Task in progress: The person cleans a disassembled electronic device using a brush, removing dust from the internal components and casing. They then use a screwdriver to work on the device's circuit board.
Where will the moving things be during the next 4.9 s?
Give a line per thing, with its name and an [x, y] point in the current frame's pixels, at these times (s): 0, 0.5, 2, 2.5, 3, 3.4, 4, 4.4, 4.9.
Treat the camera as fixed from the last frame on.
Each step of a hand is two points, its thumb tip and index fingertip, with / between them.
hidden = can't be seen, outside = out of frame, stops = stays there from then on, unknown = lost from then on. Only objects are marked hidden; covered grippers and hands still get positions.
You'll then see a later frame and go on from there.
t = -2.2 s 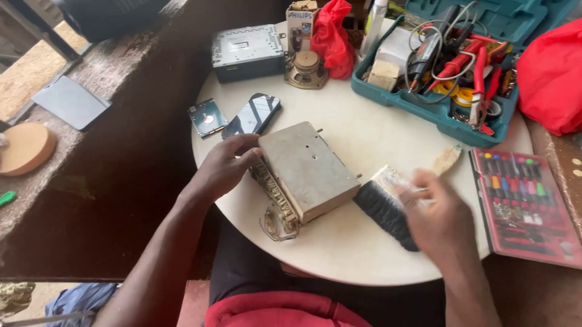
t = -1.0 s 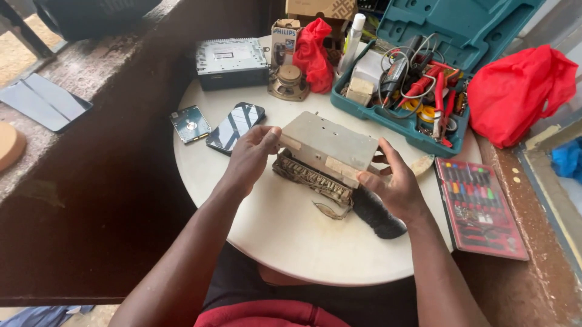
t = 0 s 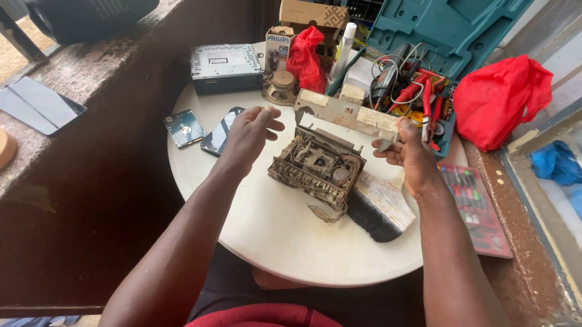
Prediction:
grey metal casing cover: [346, 115] [295, 135] [252, 195] outside outside outside outside outside outside
wide paintbrush with wooden handle: [386, 198] [386, 198] [445, 224] outside outside outside outside outside outside
left hand: [272, 107]/[279, 114] [248, 118]/[252, 130] [193, 188]/[207, 148] outside/[67, 318] outside outside outside outside outside
right hand: [404, 118]/[380, 134] [334, 180]/[360, 113] [472, 163]/[459, 171] [254, 187]/[255, 205] [118, 275]/[134, 258] [99, 313]/[108, 299] outside/[50, 319] outside outside

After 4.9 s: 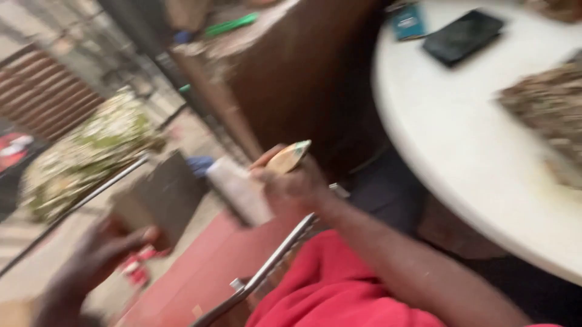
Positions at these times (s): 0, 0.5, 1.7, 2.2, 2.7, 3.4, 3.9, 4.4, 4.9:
grey metal casing cover: [160, 198] hidden outside outside outside outside stops
dusty cassette player chassis: [550, 109] [550, 109] [550, 109] [550, 109] [550, 109] [546, 132] [555, 123] [534, 87] [330, 139]
wide paintbrush with wooden handle: [247, 188] [533, 145] outside outside outside outside outside outside [480, 177]
right hand: [256, 171]/[260, 167] outside unknown

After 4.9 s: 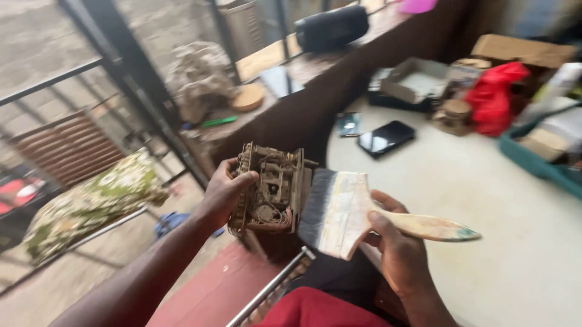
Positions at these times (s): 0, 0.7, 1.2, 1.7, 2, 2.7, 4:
dusty cassette player chassis: [269, 189] [140, 230] [113, 229] [124, 223] [123, 223] [117, 224] [98, 217]
wide paintbrush with wooden handle: [355, 216] [195, 219] [142, 215] [124, 186] [113, 193] [98, 196] [129, 204]
left hand: [255, 174]/[247, 162] [137, 221]/[135, 214] [113, 222]/[99, 218] [119, 219]/[105, 215] [119, 214]/[105, 210] [112, 213]/[102, 211] [78, 229]/[83, 226]
right hand: [373, 214]/[372, 194] [194, 215]/[196, 201] [141, 212]/[140, 204] [115, 195]/[112, 187] [109, 198]/[109, 189] [98, 198]/[96, 189] [122, 230]/[128, 217]

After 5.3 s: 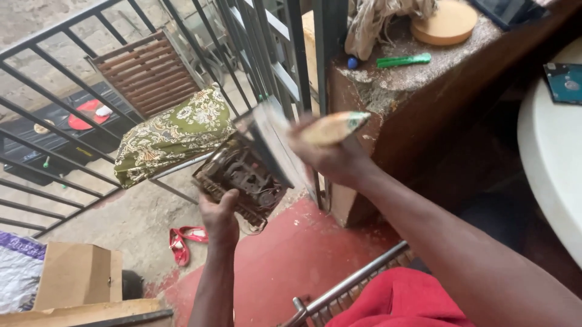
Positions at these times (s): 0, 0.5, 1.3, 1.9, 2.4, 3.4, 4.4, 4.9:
dusty cassette player chassis: [242, 177] [241, 185] [258, 197] [261, 194] [269, 179] [256, 177] [264, 180] [253, 173]
wide paintbrush with wooden handle: [286, 144] [310, 144] [302, 161] [305, 137] [308, 158] [303, 199] [308, 179] [295, 185]
left hand: [234, 196]/[209, 180] [213, 186]/[227, 176] [238, 183]/[253, 178] [239, 183]/[252, 180] [269, 184]/[250, 175] [251, 178]/[235, 171] [250, 173]/[243, 172] [241, 174]/[228, 172]
right hand: [296, 150]/[291, 136] [322, 148]/[322, 124] [325, 154]/[317, 135] [318, 148]/[316, 132] [311, 180]/[308, 168] [307, 202]/[303, 186] [313, 194]/[309, 185] [303, 178]/[301, 169]

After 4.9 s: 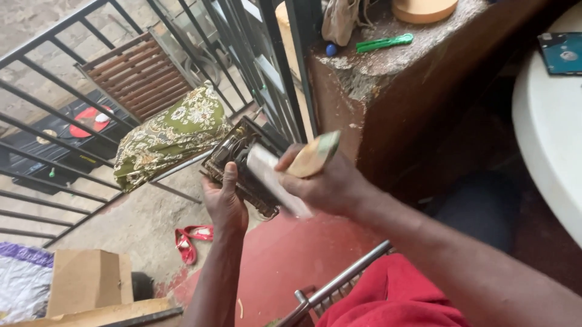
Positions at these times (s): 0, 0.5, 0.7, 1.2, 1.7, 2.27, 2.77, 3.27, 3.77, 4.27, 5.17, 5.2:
dusty cassette player chassis: [242, 168] [248, 168] [252, 167] [258, 180] [254, 205] [213, 197] [211, 186] [220, 184] [216, 179] [217, 179] [226, 203] [226, 203]
wide paintbrush with wooden handle: [277, 179] [321, 211] [294, 224] [321, 221] [324, 224] [281, 186] [252, 219] [259, 155] [251, 190] [258, 187] [305, 175] [297, 183]
left hand: [229, 171]/[216, 169] [210, 170]/[215, 165] [209, 177]/[220, 170] [207, 200]/[221, 192] [217, 202]/[245, 209] [200, 216]/[220, 208] [206, 210]/[244, 196] [209, 199]/[230, 191] [209, 200]/[242, 189] [209, 203]/[239, 185] [192, 217]/[226, 200] [192, 216]/[226, 199]
right hand: [285, 171]/[283, 162] [309, 188]/[318, 196] [287, 168]/[291, 180] [281, 181]/[287, 181] [284, 190]/[294, 194] [301, 179]/[300, 171] [270, 206]/[267, 202] [274, 155]/[277, 149] [268, 206]/[272, 194] [280, 176]/[279, 169] [326, 152]/[327, 150] [320, 158]/[319, 156]

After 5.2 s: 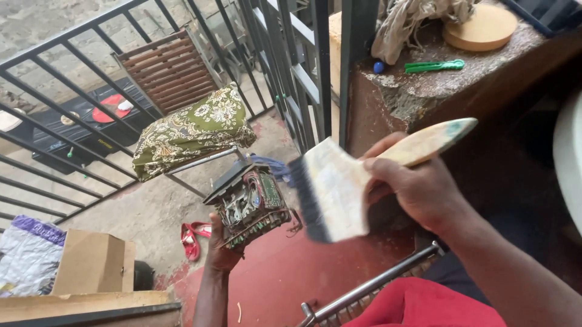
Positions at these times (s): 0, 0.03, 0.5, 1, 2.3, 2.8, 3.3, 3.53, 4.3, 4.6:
dusty cassette player chassis: [248, 203] [248, 203] [259, 195] [284, 205] [261, 186] [276, 193] [266, 196] [278, 204] [336, 227] [516, 277]
wide paintbrush with wooden handle: [341, 186] [332, 193] [354, 199] [291, 188] [306, 172] [301, 137] [325, 140] [325, 177] outside outside
left hand: [214, 213]/[248, 201] [215, 212]/[248, 199] [226, 201]/[251, 202] [276, 202]/[265, 209] [270, 201]/[252, 204] [260, 216]/[258, 202] [262, 215]/[251, 213] [252, 210]/[255, 221] [301, 214]/[313, 219] [484, 238]/[493, 243]
right hand: [366, 166]/[366, 163] [358, 171]/[357, 168] [366, 185]/[360, 178] [310, 208]/[298, 203] [321, 156]/[318, 143] [305, 145]/[308, 137] [336, 144]/[340, 136] [328, 172]/[337, 169] outside unknown

